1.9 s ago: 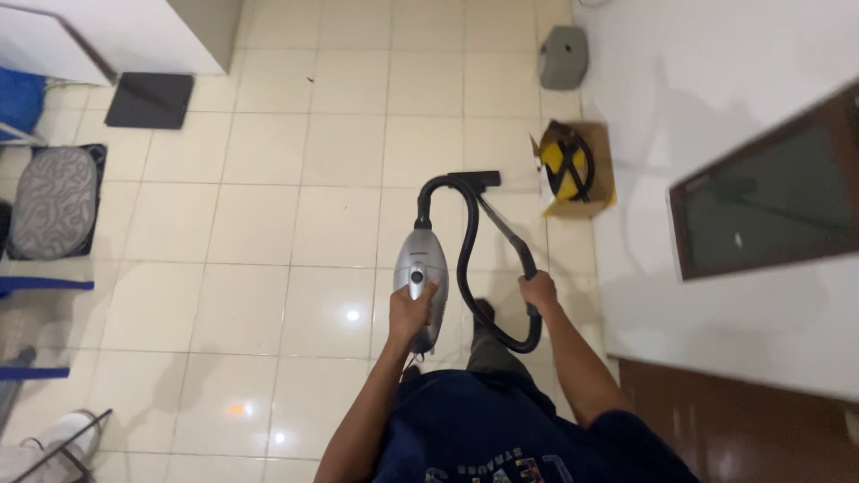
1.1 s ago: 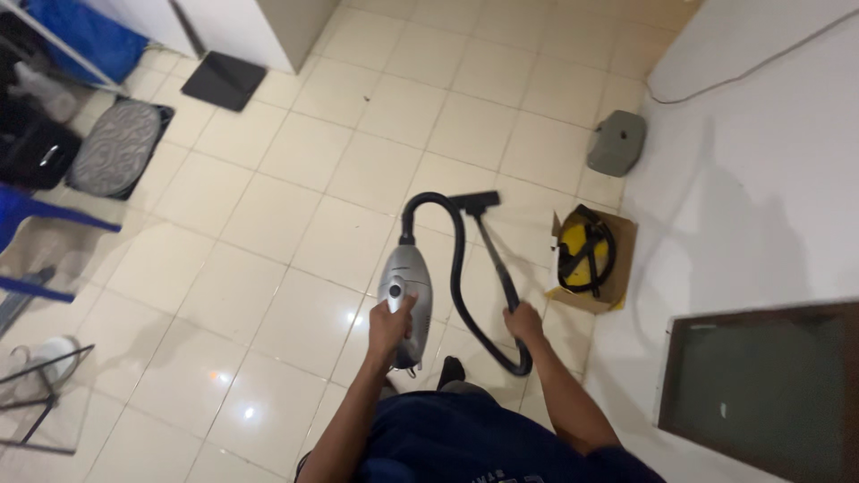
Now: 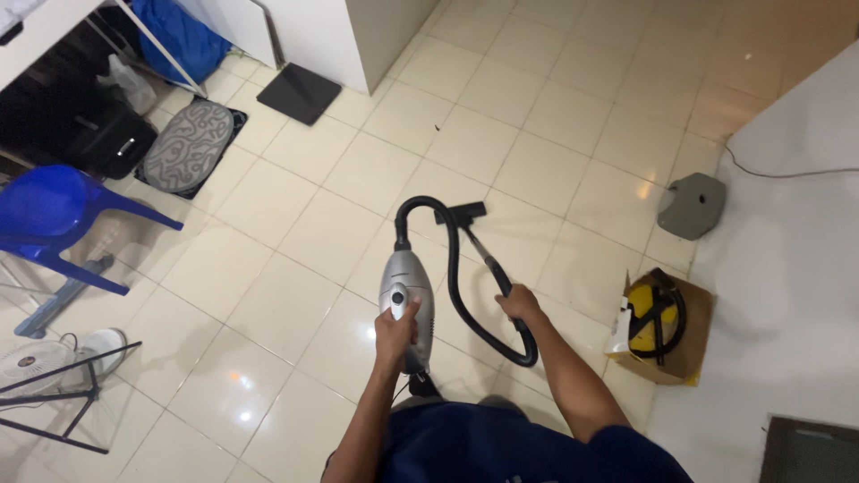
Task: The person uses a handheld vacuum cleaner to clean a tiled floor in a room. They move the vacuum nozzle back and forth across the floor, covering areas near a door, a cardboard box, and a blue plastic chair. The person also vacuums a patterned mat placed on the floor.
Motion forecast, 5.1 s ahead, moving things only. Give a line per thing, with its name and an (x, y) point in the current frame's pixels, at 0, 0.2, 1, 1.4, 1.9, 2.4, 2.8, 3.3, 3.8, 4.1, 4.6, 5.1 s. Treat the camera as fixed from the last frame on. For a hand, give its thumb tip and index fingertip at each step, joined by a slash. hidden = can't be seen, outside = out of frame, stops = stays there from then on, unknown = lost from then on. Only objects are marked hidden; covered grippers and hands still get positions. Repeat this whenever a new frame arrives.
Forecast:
silver handheld vacuum cleaner with black hose and nozzle: (405, 288) (377, 279) (374, 243) (398, 214) (360, 204) (338, 183) (305, 163) (301, 150) (283, 125) (283, 111) (247, 84) (220, 86)
left hand: (417, 300)/(413, 317) (386, 285)/(384, 303) (387, 235)/(390, 252) (413, 203)/(418, 220) (370, 194)/(376, 208) (344, 171)/(346, 188) (307, 151)/(307, 167) (298, 137)/(299, 152) (284, 108)/(283, 125) (280, 92)/(277, 108) (238, 68)/(230, 83) (209, 66)/(202, 78)
right hand: (495, 294)/(506, 300) (497, 313)/(509, 316) (492, 241)/(507, 245) (489, 216)/(505, 227) (473, 207)/(491, 223) (430, 181)/(438, 202) (418, 177)/(426, 198) (396, 130)/(401, 154) (368, 139)/(368, 158) (378, 97)/(375, 116) (329, 122)/(327, 140) (315, 103)/(314, 118)

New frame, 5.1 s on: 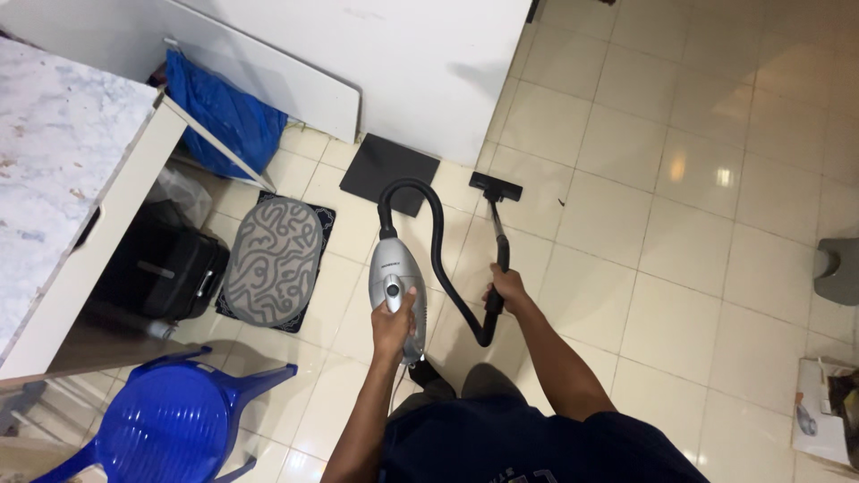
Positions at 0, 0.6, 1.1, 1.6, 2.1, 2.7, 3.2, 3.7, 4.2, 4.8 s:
silver handheld vacuum cleaner with black hose and nozzle: (396, 280) (388, 260) (368, 240) (331, 212) (327, 189) (278, 163) (139, 123) (88, 128) (114, 131) (122, 114)
left hand: (415, 290)/(409, 308) (404, 265)/(398, 284) (379, 245)/(373, 263) (334, 215)/(326, 230) (325, 191)/(317, 206) (273, 166)/(265, 180) (136, 131)/(132, 130) (79, 128)/(75, 144) (98, 131)/(93, 148) (104, 118)/(105, 133)
right hand: (493, 263)/(493, 280) (463, 254)/(461, 271) (458, 254)/(459, 271) (438, 232)/(437, 251) (423, 237)/(419, 257) (394, 206)/(397, 228) (271, 202)/(270, 220) (217, 194)/(225, 210) (232, 188)/(252, 192) (236, 168)/(249, 184)

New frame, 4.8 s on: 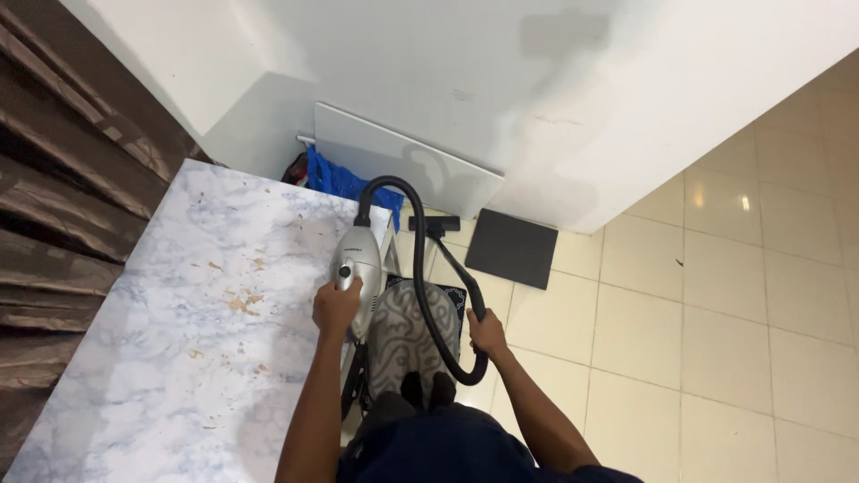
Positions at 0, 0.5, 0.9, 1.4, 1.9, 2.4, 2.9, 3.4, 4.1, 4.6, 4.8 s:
silver handheld vacuum cleaner with black hose and nozzle: (357, 266) (358, 270) (364, 277) (365, 274) (369, 277) stops
left hand: (359, 278)/(346, 289) (361, 279)/(343, 279) (372, 286)/(347, 274) (373, 286)/(350, 275) (379, 287)/(355, 274) stops
right hand: (469, 310)/(476, 323) (474, 341)/(481, 355) (469, 337)/(479, 347) (464, 333)/(474, 344) (489, 355)/(494, 371) (487, 347)/(494, 365) (480, 346)/(487, 363) (495, 363)/(502, 380) (490, 362)/(497, 376) stops

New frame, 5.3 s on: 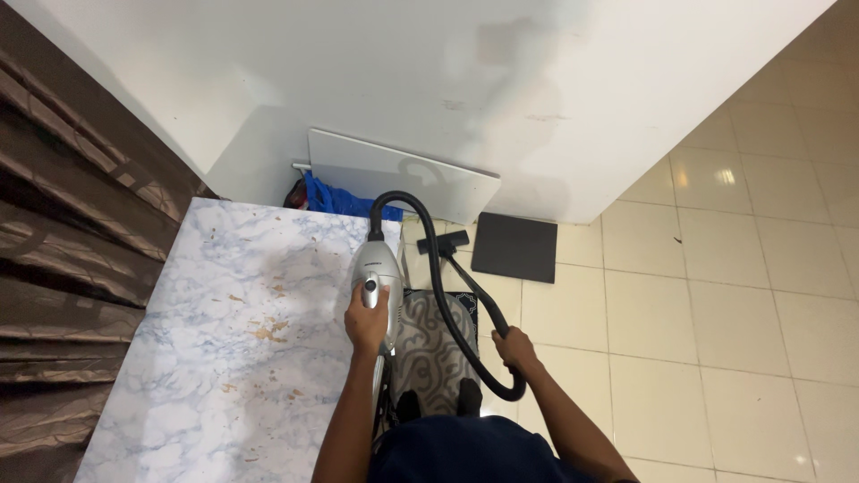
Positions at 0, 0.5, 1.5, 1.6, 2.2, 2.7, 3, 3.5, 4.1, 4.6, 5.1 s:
right hand: (492, 331)/(502, 346) (484, 328)/(494, 341) (482, 328)/(494, 337) (486, 332)/(497, 343) (469, 329)/(475, 343) (446, 316)/(450, 334) (460, 320)/(468, 340) (464, 322)/(471, 342) (483, 337)/(489, 360) (469, 338)/(476, 358) (461, 322)/(466, 340)

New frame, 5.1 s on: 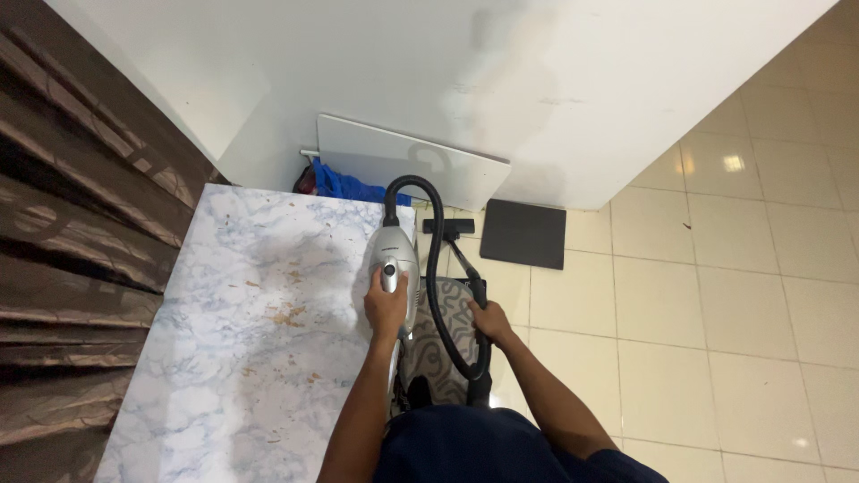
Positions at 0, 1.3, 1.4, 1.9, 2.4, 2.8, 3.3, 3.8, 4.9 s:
silver handheld vacuum cleaner with black hose and nozzle: (392, 266) (389, 265) (389, 265) (385, 267) (387, 269) (388, 272) (388, 270) (388, 273) (512, 293)
left hand: (406, 274)/(382, 266) (402, 273)/(379, 254) (402, 273)/(379, 254) (397, 274)/(374, 257) (399, 276)/(375, 260) (399, 281)/(376, 273) (398, 278)/(374, 282) (402, 280)/(401, 290) (539, 308)/(526, 320)
right hand: (469, 300)/(474, 319) (462, 310)/(470, 281) (466, 324)/(474, 293) (470, 299)/(482, 282) (489, 307)/(498, 309) (511, 317)/(520, 319) (493, 305)/(503, 307) (534, 331)/(542, 341) (592, 371)/(600, 382)

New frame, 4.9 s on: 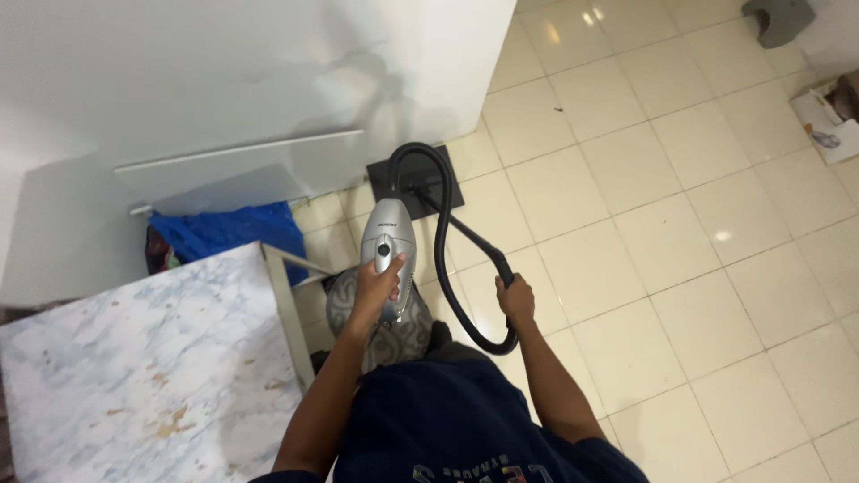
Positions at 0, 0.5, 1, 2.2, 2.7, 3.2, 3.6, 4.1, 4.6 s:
silver handheld vacuum cleaner with black hose and nozzle: (388, 244) (413, 211) (382, 185) (482, 157) (554, 105) (630, 79) (676, 45) outside outside
left hand: (403, 255)/(398, 271) (428, 221)/(421, 236) (388, 196)/(377, 207) (501, 168)/(481, 178) (577, 109)/(558, 117) (650, 76)/(633, 82) (700, 35)/(680, 41) outside outside
right hand: (496, 278)/(508, 283) (517, 295)/(526, 304) (466, 281)/(474, 292) (546, 214)/(553, 232) (582, 210)/(570, 223) (632, 165)/(616, 182) (668, 138)/(648, 153) (714, 108)/(693, 123) (738, 93)/(716, 106)

